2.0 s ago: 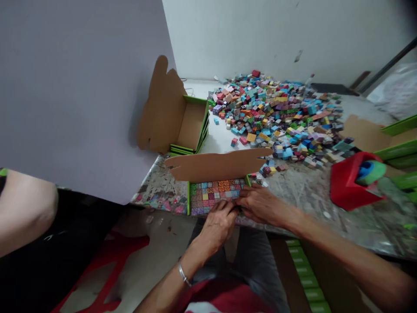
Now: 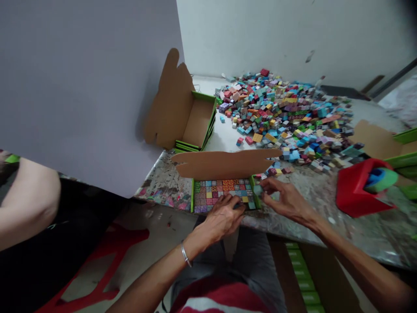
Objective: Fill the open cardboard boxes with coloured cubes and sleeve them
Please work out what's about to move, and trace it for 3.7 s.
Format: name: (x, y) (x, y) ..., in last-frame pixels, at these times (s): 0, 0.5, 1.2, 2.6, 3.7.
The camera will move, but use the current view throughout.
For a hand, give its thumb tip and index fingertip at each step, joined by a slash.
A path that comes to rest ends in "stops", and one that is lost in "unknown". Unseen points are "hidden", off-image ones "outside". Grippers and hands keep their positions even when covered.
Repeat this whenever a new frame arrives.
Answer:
right hand: (263, 195)/(260, 190) (267, 201)/(263, 196) (251, 205)/(248, 209) (251, 207)/(250, 210) (281, 208)/(275, 203)

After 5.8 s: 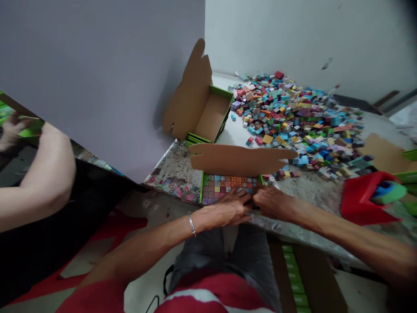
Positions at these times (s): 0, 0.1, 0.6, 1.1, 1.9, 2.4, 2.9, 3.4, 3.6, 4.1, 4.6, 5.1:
open green cardboard box of cubes: (233, 180) (233, 180) (233, 180) (233, 180) (233, 180) (231, 183) (212, 172) (217, 171) stops
block of pale blue and grey cubes: hidden hidden hidden hidden hidden hidden hidden (274, 159) (274, 159) (266, 188) (272, 202) (271, 202)
cluster of pink, green and blue cubes: hidden hidden hidden hidden hidden hidden hidden (261, 174) (261, 174) (258, 195) (263, 209) (261, 209)
left hand: (251, 218)/(249, 211) (251, 218)/(249, 210) (249, 215)/(250, 209) (250, 216)/(251, 208) (222, 199)/(228, 192) (208, 194)/(206, 188) (184, 183)/(185, 184) (191, 181)/(190, 181) (188, 184)/(182, 178) (232, 214)/(240, 203) (262, 209)/(264, 195) (258, 215)/(259, 195)
right hand: (260, 203)/(258, 209) (261, 203)/(259, 209) (262, 203)/(260, 201) (257, 207)/(259, 205) (274, 208)/(271, 205) (253, 199)/(257, 189) (242, 182)/(238, 181) (270, 163)/(279, 157) (267, 162)/(275, 159) (261, 189)/(260, 185) (273, 211)/(269, 192) (279, 218)/(279, 197)

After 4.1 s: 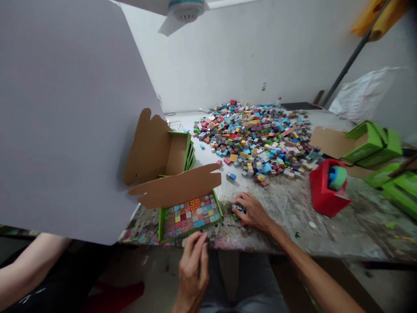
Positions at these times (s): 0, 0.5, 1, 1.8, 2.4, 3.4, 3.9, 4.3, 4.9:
block of pale blue and grey cubes: (240, 208) (245, 222) (246, 221) (248, 220) (247, 219) (249, 221) (253, 217) (179, 211) (169, 210)
cluster of pink, green and blue cubes: (236, 217) (241, 232) (241, 231) (236, 236) (230, 232) (239, 230) (244, 223) (247, 216) (252, 208)
left hand: (203, 250)/(209, 235) (239, 232)/(238, 216) (239, 239)/(234, 217) (233, 246)/(232, 223) (227, 238)/(228, 223) (244, 236)/(237, 215) (251, 225)/(250, 216) (175, 223)/(173, 213) (165, 219)/(163, 209)
right hand: (235, 210)/(235, 206) (249, 230)/(240, 212) (259, 236)/(251, 213) (258, 230)/(251, 210) (246, 221)/(240, 215) (255, 229)/(251, 210) (263, 225)/(257, 213) (192, 216)/(184, 205) (185, 216)/(179, 204)

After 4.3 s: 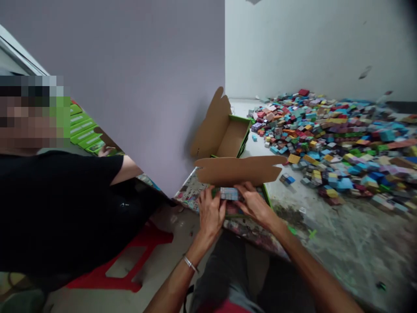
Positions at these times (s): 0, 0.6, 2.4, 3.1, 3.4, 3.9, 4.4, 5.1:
block of pale blue and grey cubes: (229, 193) (218, 188) stops
cluster of pink, green and blue cubes: (305, 226) (316, 219) stops
block of dark and yellow cubes: hidden hidden hidden (334, 190) (328, 190) (337, 238) (346, 244) (250, 187)
left hand: (224, 202)/(223, 193) (214, 194)/(212, 185) (235, 220)/(243, 212) (257, 226)/(263, 218) (303, 238)/(301, 217) (320, 259)/(327, 246) (335, 246)/(345, 242) (243, 196)/(250, 185)
right hand: (240, 202)/(234, 189) (233, 199)/(230, 187) (242, 193)/(243, 188) (316, 200)/(320, 194) (323, 191)/(332, 188) (342, 255)/(338, 232) (345, 252)/(339, 235) (259, 194)/(252, 185)

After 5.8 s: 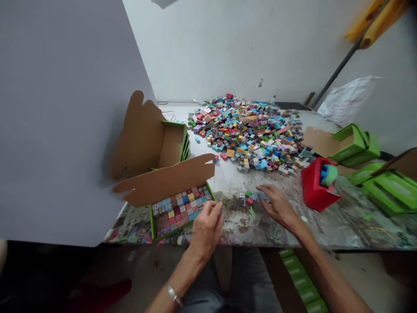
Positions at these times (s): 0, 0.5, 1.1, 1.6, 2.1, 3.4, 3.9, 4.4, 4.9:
open green cardboard box of cubes: (178, 199) (178, 199) (178, 199) (178, 199) (178, 199) (178, 199) (198, 199) (202, 195) (199, 200)
cluster of pink, green and blue cubes: (250, 198) (250, 198) (248, 200) (248, 203) (225, 203) hidden hidden hidden hidden
short row of blue cubes: (263, 197) (263, 197) (263, 197) (263, 197) (263, 197) (252, 195) (177, 220) stops
left hand: (220, 214)/(224, 205) (245, 205)/(244, 195) (242, 208)/(239, 192) (247, 209)/(246, 199) (223, 209)/(225, 201) (177, 231)/(175, 216) (166, 227)/(172, 216) (176, 221)/(177, 216) (177, 221)/(174, 216)
right hand: (260, 199)/(254, 189) (253, 175)/(253, 169) (243, 192)/(237, 191) (255, 206)/(245, 197) (232, 208)/(223, 197) (250, 200)/(248, 189) (179, 227)/(167, 218) (187, 225)/(181, 223) (237, 159)/(238, 153)

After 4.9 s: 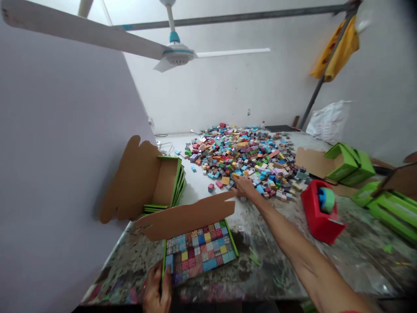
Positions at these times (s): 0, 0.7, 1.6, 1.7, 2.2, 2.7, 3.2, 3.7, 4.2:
block of whitish-grey cubes: hidden (253, 237) (263, 247) (265, 248) (263, 250) (250, 256) (189, 265) (187, 263) (187, 258)
clump of yellow and dark purple cubes: hidden (281, 246) hidden hidden hidden hidden (283, 267) stops
left hand: (169, 270)/(167, 262) (209, 289)/(210, 267) (264, 259)/(263, 243) (265, 262)/(265, 245) (266, 267)/(260, 234) (252, 274)/(241, 243) (197, 275)/(174, 265) (179, 281)/(169, 262) (175, 272)/(171, 257)
right hand: (233, 187)/(234, 181) (282, 222)/(274, 220) (274, 246)/(266, 232) (274, 243)/(270, 231) (272, 257)/(259, 235) (258, 262)/(239, 237) (203, 262)/(189, 247) (193, 270)/(190, 254) (192, 268)/(191, 255)

